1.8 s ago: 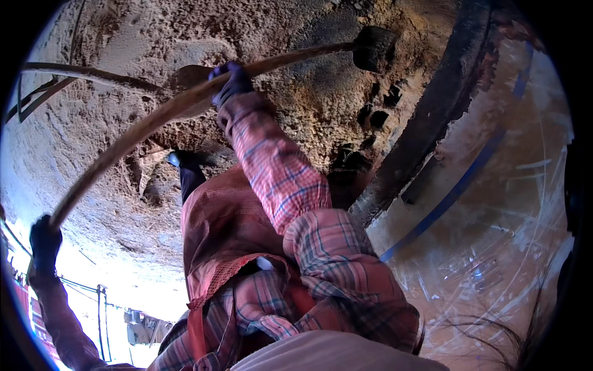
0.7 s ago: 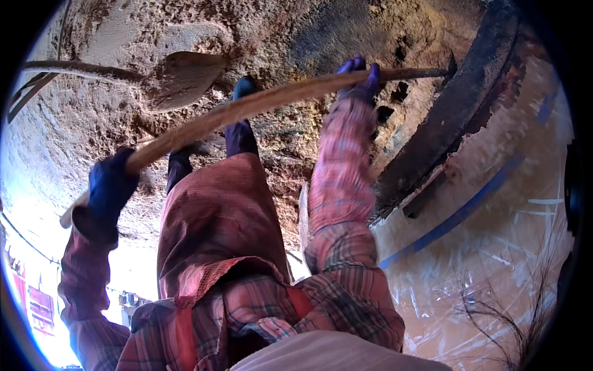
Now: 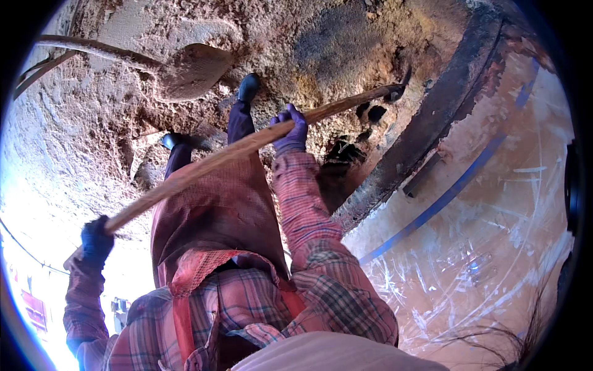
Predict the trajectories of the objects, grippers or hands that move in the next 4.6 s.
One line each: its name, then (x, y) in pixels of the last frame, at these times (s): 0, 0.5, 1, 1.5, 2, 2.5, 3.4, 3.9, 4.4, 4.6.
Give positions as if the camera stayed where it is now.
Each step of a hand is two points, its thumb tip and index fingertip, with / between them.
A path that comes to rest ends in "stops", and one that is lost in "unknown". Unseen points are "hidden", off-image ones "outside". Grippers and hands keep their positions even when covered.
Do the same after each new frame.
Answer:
long wooden-handled hoe: (261, 138) (325, 105) (235, 163) (316, 105) (261, 156) (323, 103) (254, 167) (274, 163) (140, 193) (168, 172)
left hand: (108, 227)/(108, 219) (180, 182)/(181, 175) (103, 258)/(102, 255) (187, 171)/(184, 162) (137, 257)/(139, 247) (198, 193)/(197, 183) (147, 264)/(140, 251) (185, 272)/(179, 252) (70, 276)/(61, 268) (93, 238)/(88, 240)
right hand: (294, 106)/(290, 111) (367, 79)/(361, 81) (266, 127)/(263, 133) (363, 79)/(359, 80) (299, 114)/(296, 118) (363, 75)/(356, 78) (287, 120)/(283, 128) (305, 115)/(301, 121) (141, 176)/(142, 175) (210, 129)/(212, 130)

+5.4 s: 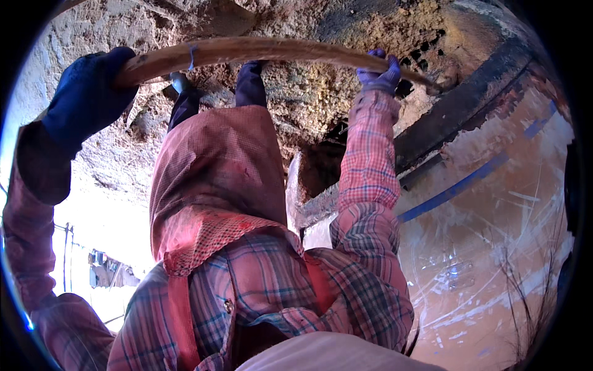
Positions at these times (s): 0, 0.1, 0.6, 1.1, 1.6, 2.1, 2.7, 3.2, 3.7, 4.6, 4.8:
long wooden-handled hoe: (322, 53) (330, 49) (339, 61) (303, 98) (323, 112) (312, 115) (298, 127) (284, 129) (272, 131) (234, 135) (230, 133)
left hand: (126, 84)/(125, 70) (135, 83)/(134, 70) (129, 107)/(128, 97) (109, 177)/(108, 172) (139, 221)/(134, 215) (149, 197)/(149, 189) (195, 180)/(193, 168) (174, 167)/(173, 164) (172, 184)/(172, 181) (123, 178)/(123, 164) (87, 183)/(84, 168)
right hand: (389, 57)/(385, 56) (391, 50)/(386, 49) (385, 54)/(379, 51) (347, 74)/(345, 75) (361, 84)/(358, 83) (350, 86)/(348, 88) (340, 101)/(340, 104) (308, 111)/(307, 113) (299, 106)/(298, 109) (273, 110)/(272, 112) (288, 106)/(275, 108)

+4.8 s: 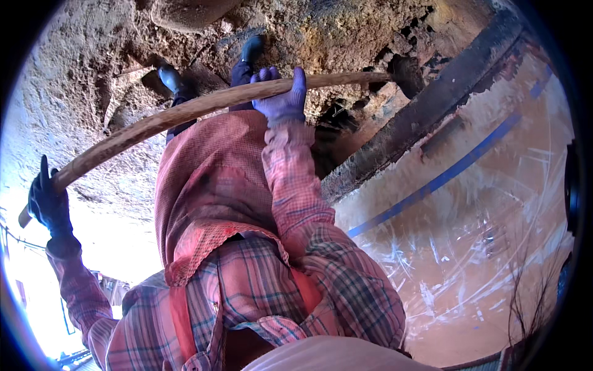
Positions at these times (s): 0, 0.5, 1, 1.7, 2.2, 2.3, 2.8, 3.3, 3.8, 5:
long wooden-handled hoe: (227, 97) (293, 83) (264, 113) (293, 117) (237, 132) (228, 131) (242, 136) (247, 160) (192, 178) (107, 222)
left hand: (53, 180)/(48, 159) (66, 234)/(62, 192) (123, 204)/(122, 195) (166, 227)/(164, 191) (106, 242)/(102, 219) (95, 251)/(88, 227) (105, 218)/(98, 190) (144, 264)/(139, 249) (92, 269)/(86, 254) (70, 340)/(64, 335)
right hand: (291, 70)/(277, 72) (362, 52)/(357, 47) (306, 81)/(300, 85) (341, 78)/(335, 74) (266, 97)/(262, 101) (263, 96)/(257, 98) (284, 103)/(283, 104) (275, 120)/(278, 120) (230, 128)/(230, 130) (163, 121)/(157, 123)

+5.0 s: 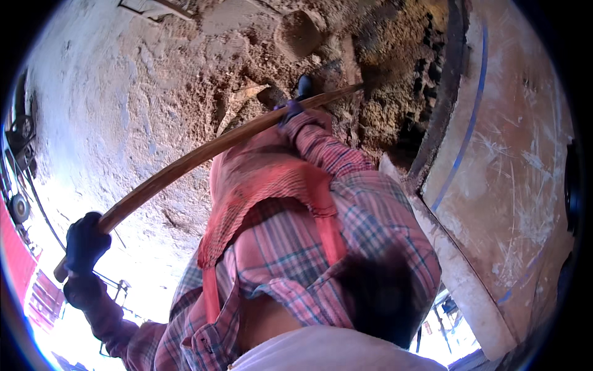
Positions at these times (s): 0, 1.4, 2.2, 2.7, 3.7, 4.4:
long wooden-handled hoe: (246, 131) (306, 137) (326, 131) (358, 85) (365, 86) (372, 84)
left hand: (101, 236)/(98, 225) (152, 211)/(150, 207) (185, 224)/(181, 219) (285, 194)/(272, 191) (292, 146)/(291, 140) (310, 137)/(311, 134)
right hand: (290, 102)/(284, 104) (327, 114)/(322, 114) (330, 113)/(330, 116) (351, 68)/(349, 70) (396, 67)/(383, 67) (388, 65)/(383, 69)

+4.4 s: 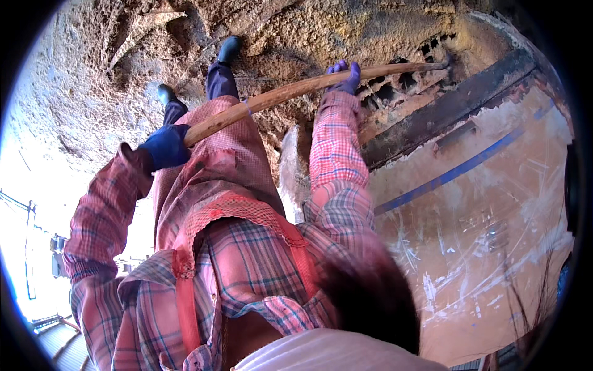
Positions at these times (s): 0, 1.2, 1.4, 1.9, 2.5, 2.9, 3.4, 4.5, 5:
long wooden-handled hoe: (310, 84) (325, 61) (368, 32) (317, 74) (323, 62) (399, 15) (336, 75) (60, 200) (67, 210)
left hand: (180, 144)/(185, 134) (155, 92)/(163, 80) (200, 37)/(208, 23) (145, 131)/(148, 123) (145, 134)/(153, 117) outside (166, 144)/(171, 131) unknown
right hand: (356, 62)/(345, 62) (380, 55)/(371, 48) (410, 47)/(401, 40) (355, 57)/(349, 55) (355, 46)/(351, 49) (407, 23)/(403, 17) (365, 58)/(359, 60) (92, 144)/(87, 147) (82, 185)/(78, 183)

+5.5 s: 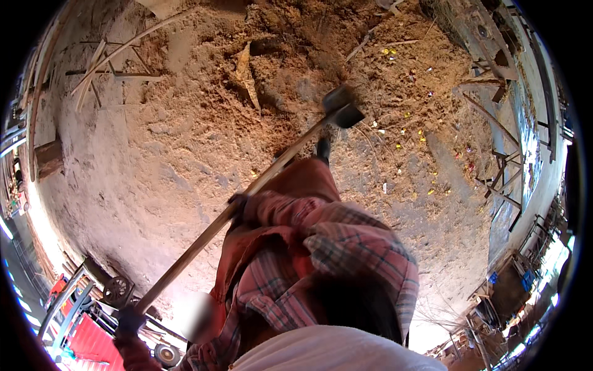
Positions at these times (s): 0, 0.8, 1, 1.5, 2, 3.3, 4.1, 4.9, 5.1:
long wooden-handled hoe: (243, 198) (346, 109) (370, 103) (381, 103) (410, 86) (302, 95) (388, 85) (418, 109) (365, 149)
left hand: (143, 314)/(137, 311) (257, 238)/(236, 237) (285, 259)/(267, 260) (303, 260)/(289, 259) (368, 186)/(361, 189) (190, 208)/(187, 202) (316, 223)/(312, 217) (379, 198)/(374, 200) (277, 271)/(275, 272)
right hand: (240, 171)/(238, 176) (345, 94)/(342, 95) (360, 90)/(357, 93) (380, 86)/(380, 90) (404, 65)/(402, 70) (305, 84)/(304, 87) (380, 69)/(382, 72) (425, 86)/(423, 83) (372, 119)/(369, 123)

